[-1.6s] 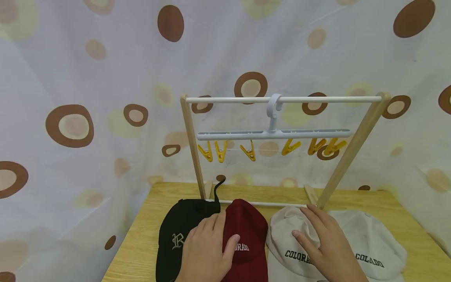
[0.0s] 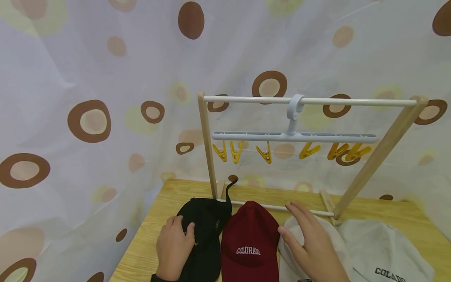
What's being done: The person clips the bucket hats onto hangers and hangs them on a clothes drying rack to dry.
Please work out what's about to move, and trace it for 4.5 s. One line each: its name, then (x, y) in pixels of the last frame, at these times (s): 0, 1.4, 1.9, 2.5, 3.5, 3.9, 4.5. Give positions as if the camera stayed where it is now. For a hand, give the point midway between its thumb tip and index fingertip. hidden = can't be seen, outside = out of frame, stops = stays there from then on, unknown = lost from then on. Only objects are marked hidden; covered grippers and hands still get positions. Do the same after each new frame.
black baseball cap: (202, 235) (206, 232) (207, 233) (203, 231) (192, 223) (187, 226) (179, 232)
left hand: (195, 218) (200, 218) (199, 220) (196, 220) (182, 213) (175, 218) (169, 224)
right hand: (284, 212) (279, 213) (281, 214) (278, 214) (267, 211) (262, 207) (241, 200)

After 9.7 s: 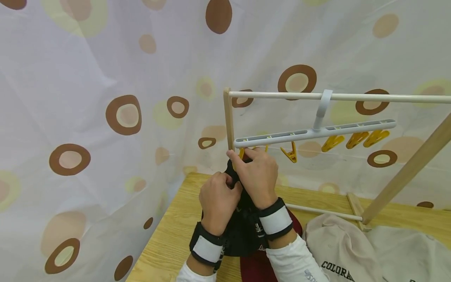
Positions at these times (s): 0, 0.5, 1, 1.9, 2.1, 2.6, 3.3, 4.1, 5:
black baseball cap: (240, 215) (241, 215) (242, 214) (244, 211) (242, 212) (240, 212) (243, 208) (240, 198) (242, 202)
pale blue hanger with yellow clips: (317, 132) (315, 133) (313, 133) (312, 130) (307, 129) (304, 130) (304, 129) (304, 119) (304, 119)
left hand: (240, 183) (242, 183) (243, 181) (242, 177) (240, 177) (237, 177) (240, 175) (232, 174) (234, 183)
right hand: (240, 159) (242, 160) (242, 156) (242, 158) (240, 158) (236, 159) (244, 156) (278, 167) (310, 178)

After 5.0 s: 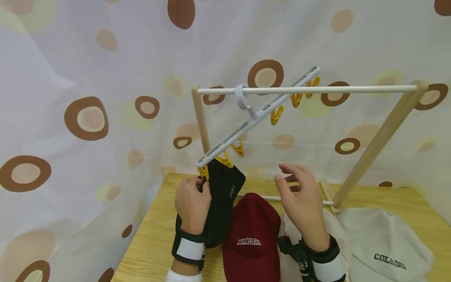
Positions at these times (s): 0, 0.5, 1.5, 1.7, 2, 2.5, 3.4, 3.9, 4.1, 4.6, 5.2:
red Colorado baseball cap: (251, 237) (251, 237) (251, 237) (251, 237) (276, 244) (277, 241) (272, 237) (272, 237) (273, 237) (276, 235) (298, 236)
left hand: (211, 181) (218, 184) (254, 197) (259, 202) (263, 208) (261, 210) (256, 211) (255, 214) (255, 216) (259, 215) (272, 212)
right hand: (280, 171) (297, 178) (338, 190) (345, 193) (357, 197) (367, 203) (369, 205) (367, 208) (366, 207) (360, 207) (364, 208)

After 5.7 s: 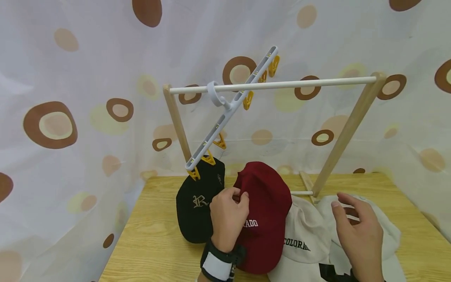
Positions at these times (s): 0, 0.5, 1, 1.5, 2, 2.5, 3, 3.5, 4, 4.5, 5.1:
red Colorado baseball cap: (261, 215) (251, 208) (244, 211) (236, 217) (226, 221) (219, 223) (216, 225) (216, 226) (222, 219) (235, 213) (241, 206)
pale blue hanger with yellow clips: (230, 110) (230, 110) (230, 110) (230, 110) (230, 110) (230, 110) (230, 110) (225, 116) (225, 117) (228, 118) (229, 119)
left hand: (249, 191) (240, 184) (230, 187) (220, 191) (210, 196) (202, 199) (199, 201) (200, 200) (212, 191) (228, 184) (231, 177)
right hand: (337, 195) (328, 195) (305, 175) (265, 152) (236, 144) (220, 143) (214, 146) (213, 147) (213, 145) (215, 145) (217, 148)

